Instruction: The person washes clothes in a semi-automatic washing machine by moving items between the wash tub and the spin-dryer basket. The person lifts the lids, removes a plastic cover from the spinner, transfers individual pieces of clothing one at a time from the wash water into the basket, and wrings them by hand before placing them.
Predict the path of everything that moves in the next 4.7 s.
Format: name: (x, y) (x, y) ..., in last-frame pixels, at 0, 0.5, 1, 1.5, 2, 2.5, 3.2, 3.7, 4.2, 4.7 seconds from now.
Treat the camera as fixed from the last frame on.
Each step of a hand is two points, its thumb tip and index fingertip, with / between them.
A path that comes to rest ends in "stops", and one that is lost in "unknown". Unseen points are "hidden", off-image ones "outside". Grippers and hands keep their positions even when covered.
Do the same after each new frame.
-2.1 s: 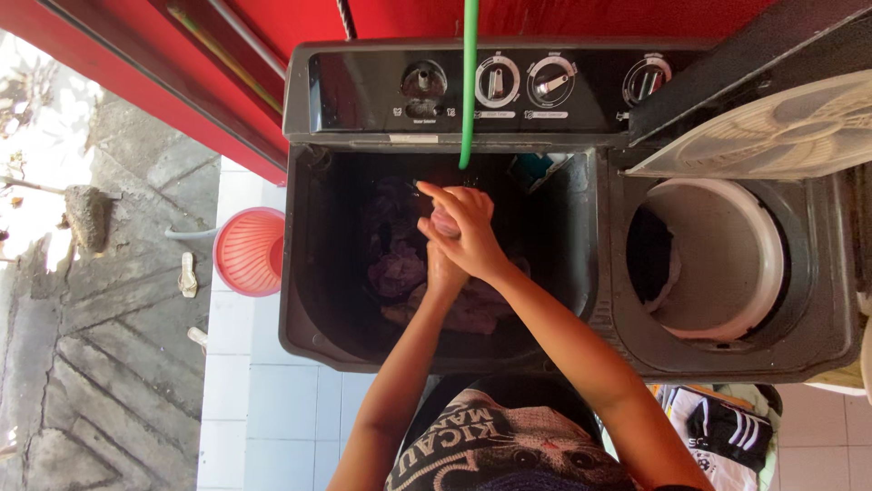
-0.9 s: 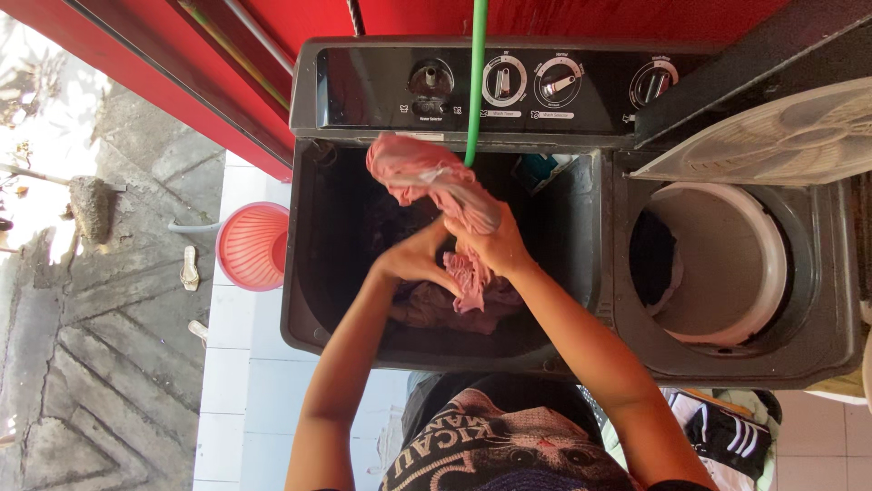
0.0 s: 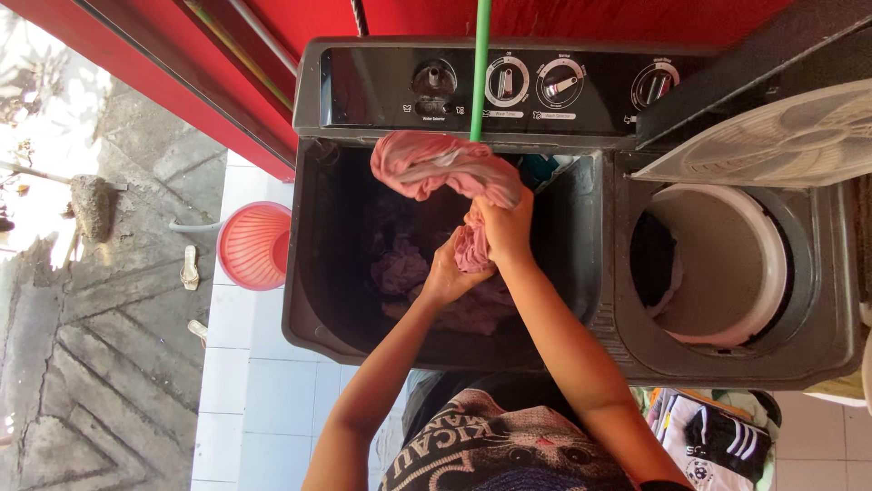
pink garment: (461, 184) (501, 196) (501, 226) (482, 241) (421, 234) (508, 259) (453, 250) (475, 261) (491, 255) (572, 206)
left hand: (497, 268)/(479, 238) (494, 279)/(477, 233) (479, 267)/(485, 247) (454, 227)/(461, 234) (291, 162)/(297, 162) (481, 275)/(473, 222) (407, 253)/(400, 231) (397, 253)/(406, 240) (408, 249)/(420, 226) (671, 235)/(720, 176)
right hand: (472, 195)/(478, 194) (506, 197)/(520, 181) (511, 230)/(518, 202) (497, 280)/(494, 259) (528, 267)/(522, 254) (525, 268)/(522, 253) (533, 240)/(555, 223) (548, 230)/(552, 225) (578, 232)/(576, 229) (668, 209)/(720, 159)

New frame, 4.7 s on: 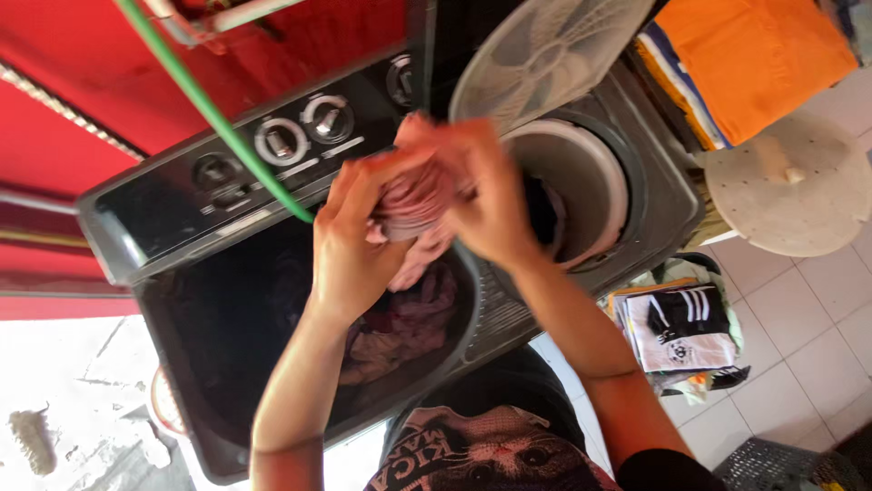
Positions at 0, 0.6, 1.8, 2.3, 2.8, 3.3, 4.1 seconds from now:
pink garment: (420, 202) (577, 194) (542, 202) stops
lavender garment with red patterned part: hidden hidden (409, 291) (407, 280) (391, 277) (363, 213) (403, 274)
left hand: (428, 215)/(412, 157) (562, 174)/(581, 140) (362, 276)/(350, 266) (357, 315)/(327, 291) (359, 307)/(342, 281) (407, 296)/(314, 238) (391, 295)/(381, 252)
right hand: (436, 187)/(430, 135) (649, 145)/(651, 124) (441, 228)/(430, 224) (374, 307)/(377, 301) (396, 265)/(407, 267) (433, 183)/(443, 193) (468, 286)/(437, 186)

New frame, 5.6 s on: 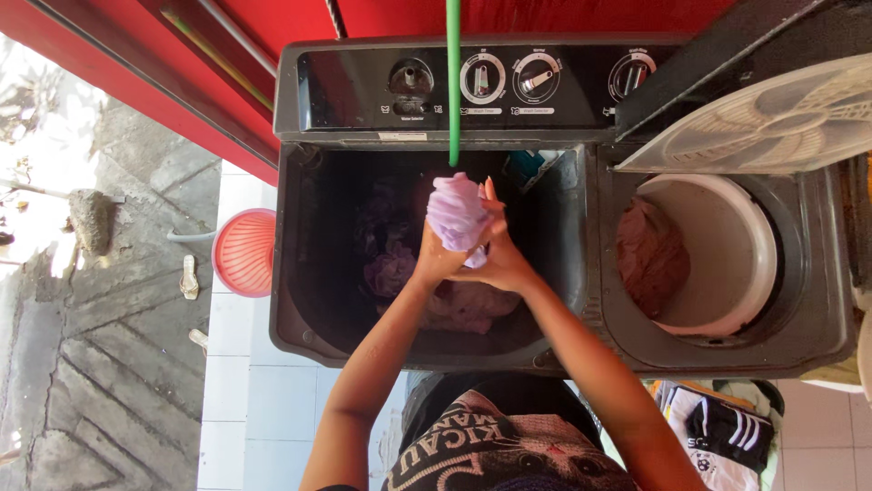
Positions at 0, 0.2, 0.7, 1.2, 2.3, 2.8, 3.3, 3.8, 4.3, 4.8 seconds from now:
lavender garment with red patterned part: (458, 215) (480, 217) (464, 212) (608, 202) (734, 216) (654, 247) stops
white garment: hidden hidden hidden hidden hidden hidden (472, 279) (466, 289) (455, 228) (535, 231)
left hand: (492, 227)/(481, 206) (515, 247)/(497, 238) (492, 237)/(486, 214) (609, 252)/(616, 185) (697, 187)/(694, 179) (609, 216)/(604, 196) (388, 237)/(382, 228) (424, 270)/(413, 241) (454, 271)/(434, 198) (476, 285)/(465, 253)
right hand: (448, 274)/(487, 187) (444, 255)/(479, 192) (447, 250)/(458, 216) (700, 242)/(710, 235) (820, 221)/(818, 223) (680, 233)/(670, 228) (450, 229)/(446, 225) (449, 272)/(454, 269) (457, 232)/(466, 222) (569, 227)/(576, 213)

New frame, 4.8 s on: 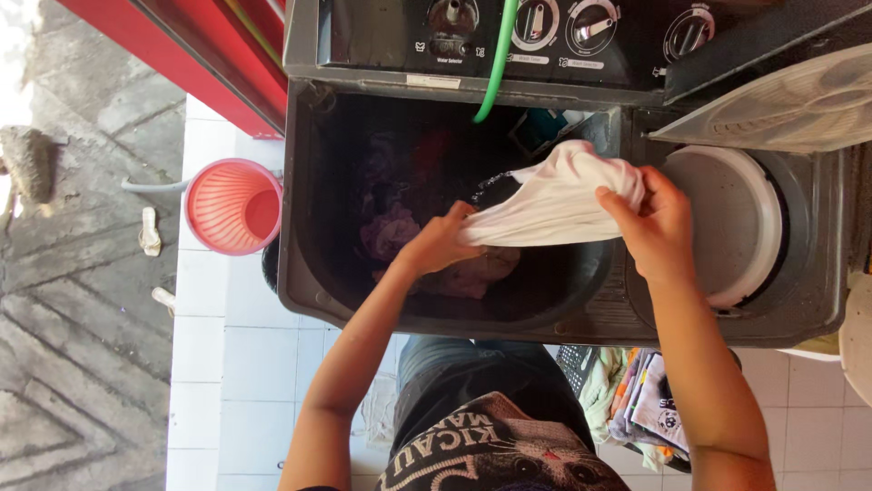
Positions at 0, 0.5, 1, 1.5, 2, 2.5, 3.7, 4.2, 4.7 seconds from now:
white garment: (559, 198) (481, 240) (533, 178) (538, 187) (482, 201) (552, 217) (486, 203) (515, 227) (504, 217)
left hand: (488, 251)/(477, 217) (498, 219)/(519, 196) (469, 277)/(439, 218) (485, 198)/(491, 199) (416, 166)/(432, 164) (482, 267)/(467, 178) (502, 187)/(488, 175) (510, 288)/(527, 186) (531, 230)/(518, 199)
right hand: (603, 194)/(611, 180) (455, 249)/(468, 198) (552, 186)/(553, 165) (580, 177)/(585, 156) (513, 237)/(515, 207) (560, 209)/(560, 186) (481, 239)/(493, 147) (506, 267)/(527, 201) (484, 185)/(490, 171)

